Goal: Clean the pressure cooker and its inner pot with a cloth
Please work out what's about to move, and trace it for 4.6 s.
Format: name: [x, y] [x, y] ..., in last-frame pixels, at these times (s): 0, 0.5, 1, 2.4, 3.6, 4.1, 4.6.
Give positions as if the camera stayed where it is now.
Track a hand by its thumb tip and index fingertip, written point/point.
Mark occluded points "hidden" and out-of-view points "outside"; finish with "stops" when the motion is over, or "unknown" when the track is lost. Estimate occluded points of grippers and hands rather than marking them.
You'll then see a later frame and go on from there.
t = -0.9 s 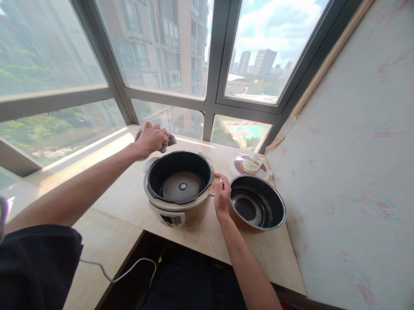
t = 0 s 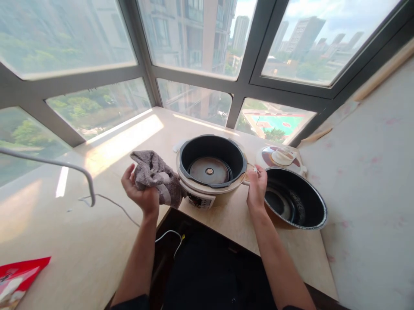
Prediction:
gray-purple cloth: [156, 176] [174, 171] [176, 176] [197, 194] hidden [179, 182] [184, 140]
left hand: [154, 174]/[136, 164] [176, 170]/[172, 163] [186, 149]/[189, 147] [205, 197]/[193, 188] unknown

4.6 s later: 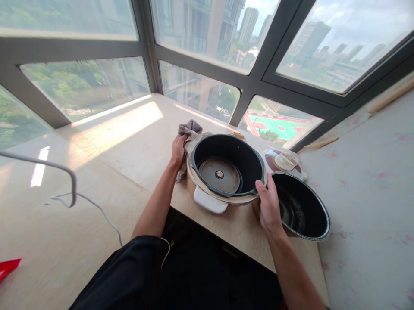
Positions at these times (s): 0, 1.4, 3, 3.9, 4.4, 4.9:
gold and white pressure cooker body: [226, 171] [223, 166] [221, 170] [218, 162] stops
gray-purple cloth: [189, 134] [175, 168] hidden [183, 182] [185, 153] [187, 128]
left hand: [186, 134]/[190, 136] [179, 168]/[174, 163] unknown

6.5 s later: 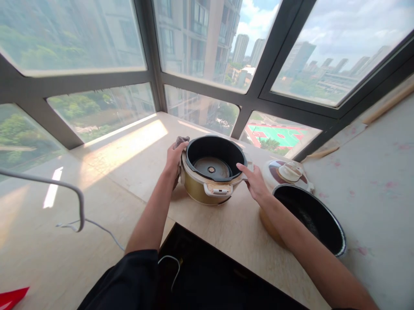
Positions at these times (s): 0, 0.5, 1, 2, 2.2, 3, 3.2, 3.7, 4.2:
gray-purple cloth: [180, 146] [178, 151] [169, 192] [210, 232] [248, 241] [260, 243] [262, 250] [274, 262] [270, 260]
left hand: [189, 144]/[187, 144] [187, 152]/[184, 149] [181, 178]/[176, 172] [200, 229]/[192, 220] [237, 233]/[234, 227] [254, 232]/[241, 216] [252, 238]/[238, 214] [282, 279]/[255, 233] [281, 268]/[255, 231]

